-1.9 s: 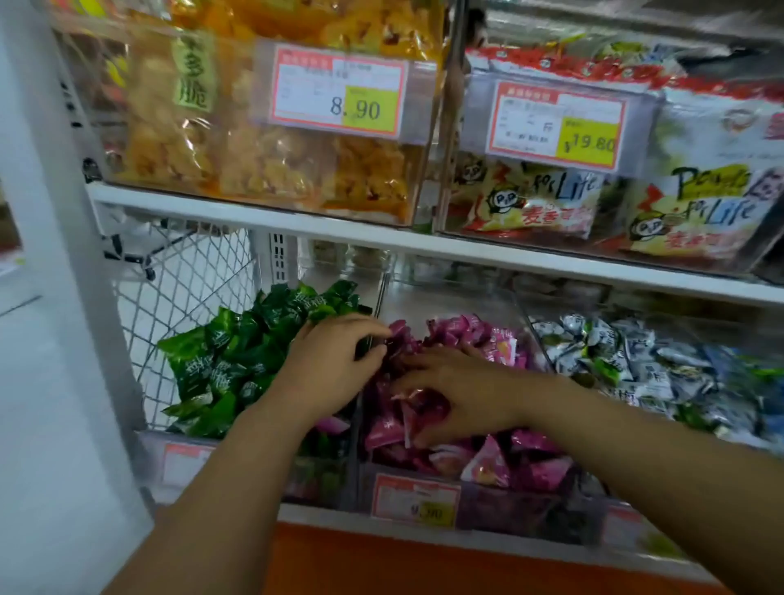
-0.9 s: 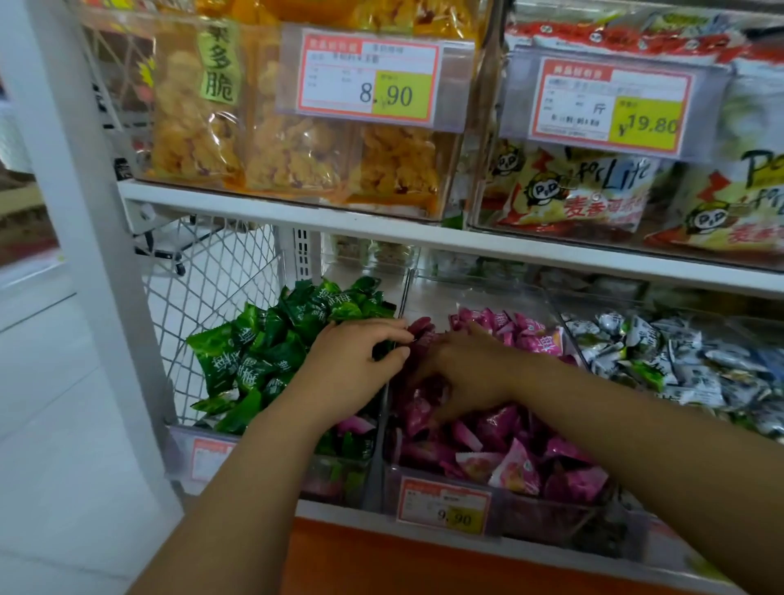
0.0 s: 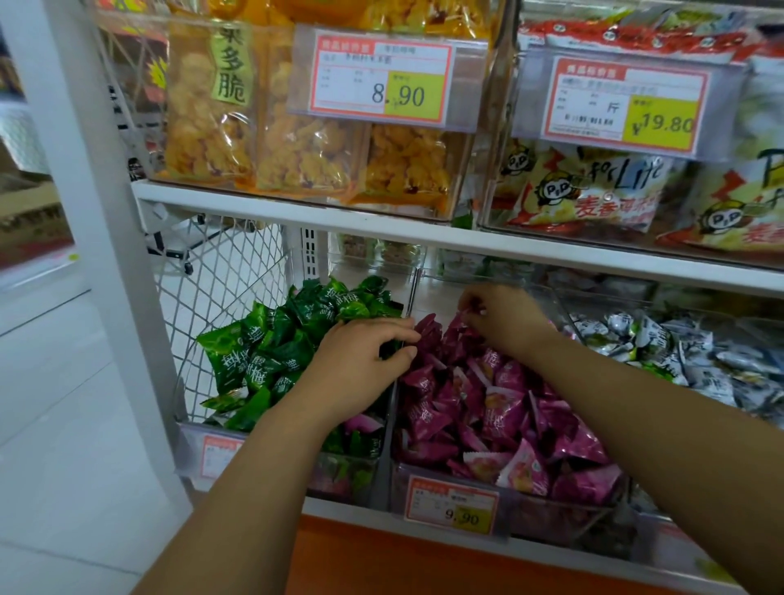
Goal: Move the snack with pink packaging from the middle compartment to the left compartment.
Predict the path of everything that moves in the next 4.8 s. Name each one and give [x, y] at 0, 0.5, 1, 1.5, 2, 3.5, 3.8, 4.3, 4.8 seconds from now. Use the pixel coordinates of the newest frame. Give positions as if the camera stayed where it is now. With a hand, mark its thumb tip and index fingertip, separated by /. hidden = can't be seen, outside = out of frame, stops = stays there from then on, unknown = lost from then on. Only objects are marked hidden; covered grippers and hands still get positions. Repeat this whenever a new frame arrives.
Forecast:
left hand: [416, 345]/[425, 331] [419, 346]/[428, 333] [556, 344]/[564, 320] [516, 393]/[522, 366] [492, 390]/[502, 361] [535, 466]/[541, 440] [505, 412]/[512, 407] [574, 435]/[584, 428] [521, 442]/[544, 424]
right hand: [467, 312]/[461, 308] [464, 315]/[458, 303] [588, 383]/[572, 348] stops

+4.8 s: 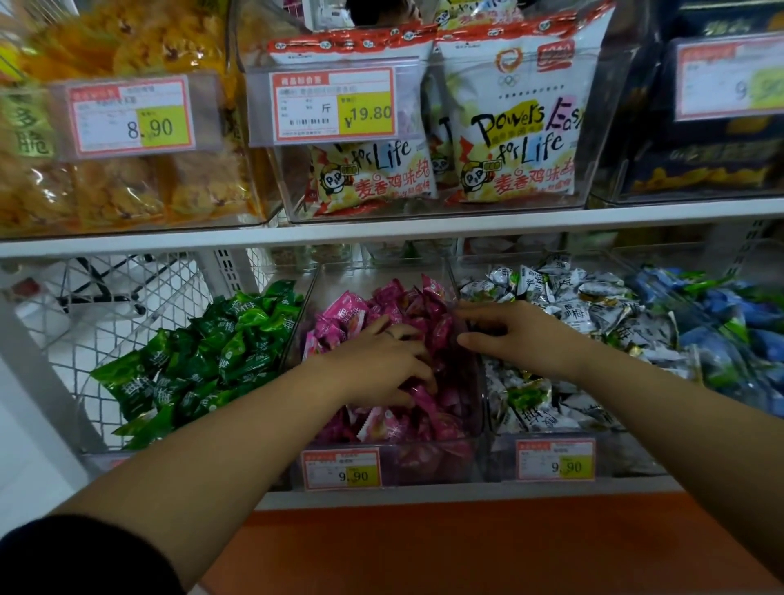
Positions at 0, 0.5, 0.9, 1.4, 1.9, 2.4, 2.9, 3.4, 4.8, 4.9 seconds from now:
left hand: [417, 401]/[439, 381] [404, 379]/[420, 355] [316, 367]/[331, 345] [295, 390]/[321, 360] [290, 379]/[313, 356] [289, 365]/[307, 361] [288, 363]/[309, 360] stops
right hand: [455, 336]/[445, 310] [454, 336]/[445, 309] [380, 373]/[365, 368] [332, 435]/[332, 462] [351, 400]/[339, 388] [369, 381]/[351, 372] [405, 376]/[381, 374] [365, 403]/[347, 395] [401, 394]/[405, 400] [393, 398]/[405, 401]

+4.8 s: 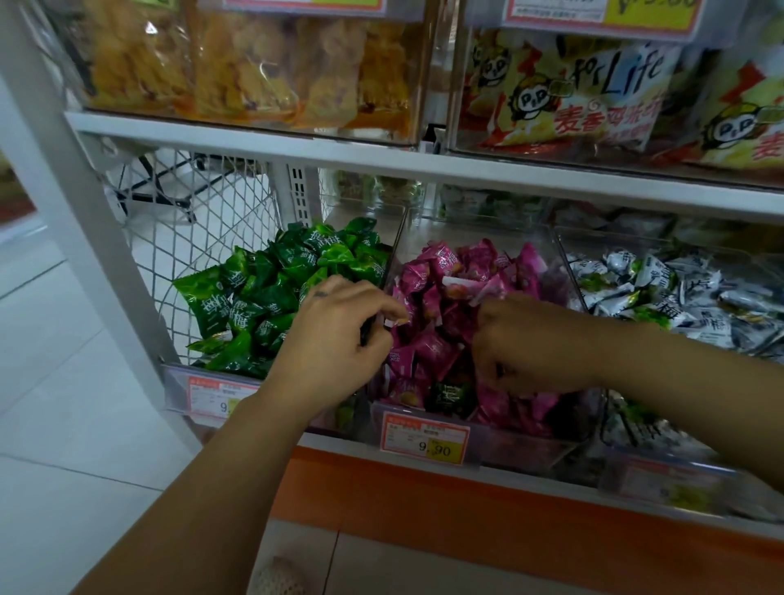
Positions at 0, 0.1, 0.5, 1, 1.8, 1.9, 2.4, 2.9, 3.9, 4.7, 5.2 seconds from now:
small green snack packet: [451, 396] [451, 396] [446, 395] [428, 311] hidden hidden hidden hidden hidden hidden hidden
left hand: [385, 318]/[406, 312] [386, 318]/[407, 312] [383, 319]/[407, 313] [415, 316]/[419, 278] [354, 322]/[370, 298] [375, 328]/[392, 309] [380, 342]/[398, 327] [407, 336]/[420, 330] [466, 377]/[448, 411] [520, 366]/[530, 319] [485, 372]/[506, 355]
right hand: [490, 372]/[492, 378] [482, 374]/[494, 381] [444, 388]/[450, 376] [431, 316]/[442, 318] [395, 372]/[396, 412] [387, 376]/[394, 405] [400, 359]/[376, 363] [474, 335]/[451, 351] [581, 400]/[559, 399] [609, 355]/[579, 328] [606, 363]/[577, 328]

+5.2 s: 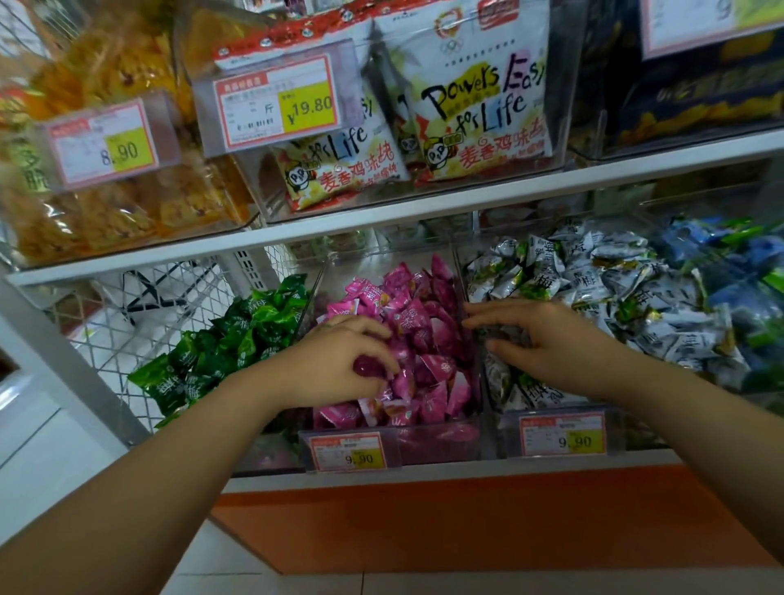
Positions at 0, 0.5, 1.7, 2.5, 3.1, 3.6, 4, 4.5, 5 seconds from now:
left hand: [390, 379]/[409, 360] [439, 393]/[443, 383] [462, 303]/[453, 269] [424, 373]/[433, 341] [462, 317]/[459, 298] [432, 368]/[438, 348] [434, 330]/[443, 321] [432, 306]/[430, 306] [407, 296]/[410, 302]
right hand: [483, 342]/[455, 320] [484, 347]/[451, 325] [498, 301]/[460, 313] [498, 303]/[460, 313] [495, 302]/[459, 311] [494, 310]/[459, 310] [499, 309]/[462, 311] [497, 307]/[460, 314] [492, 308]/[457, 312]

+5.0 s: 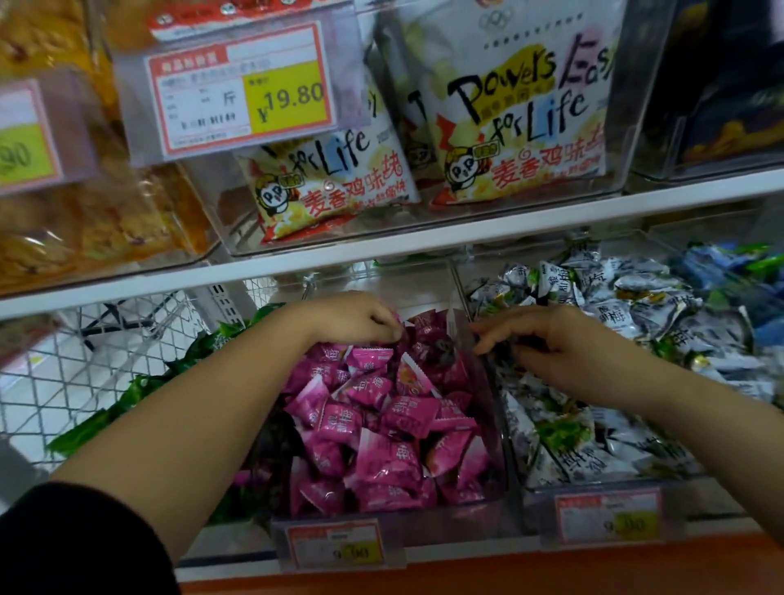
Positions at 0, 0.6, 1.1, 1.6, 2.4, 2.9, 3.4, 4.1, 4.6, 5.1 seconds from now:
small white snack packet: hidden hidden hidden hidden [459, 278] [561, 301] hidden hidden hidden hidden
left hand: [404, 331]/[407, 336] [440, 342]/[458, 327] [448, 351]/[447, 319] [443, 353]/[447, 322] [465, 276]/[462, 260] [559, 314]/[545, 274] [382, 336]/[385, 305] [284, 367]/[311, 336] [284, 367]/[312, 339] [280, 367]/[300, 328]
right hand: [509, 350]/[472, 359] [511, 348]/[475, 357] [514, 351]/[474, 357] [513, 351]/[469, 356] [554, 320]/[519, 319] [652, 336]/[609, 322] [544, 312]/[522, 290] [328, 388]/[322, 342] [412, 349]/[403, 355] [324, 390]/[335, 373]

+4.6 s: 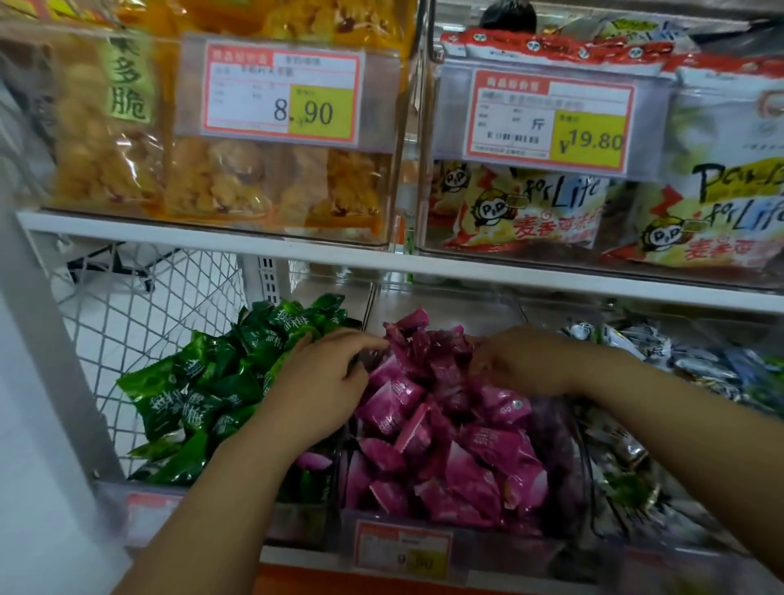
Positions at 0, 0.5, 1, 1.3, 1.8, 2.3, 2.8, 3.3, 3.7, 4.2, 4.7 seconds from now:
right hand: [478, 373]/[462, 377] [383, 391]/[387, 377] [467, 399]/[469, 377] [477, 374]/[481, 356] [396, 363]/[393, 315] [394, 381]/[389, 359] [442, 402]/[425, 388] [456, 391]/[438, 369] [464, 369]/[456, 355] [456, 410]/[443, 405] [419, 504]/[369, 451]

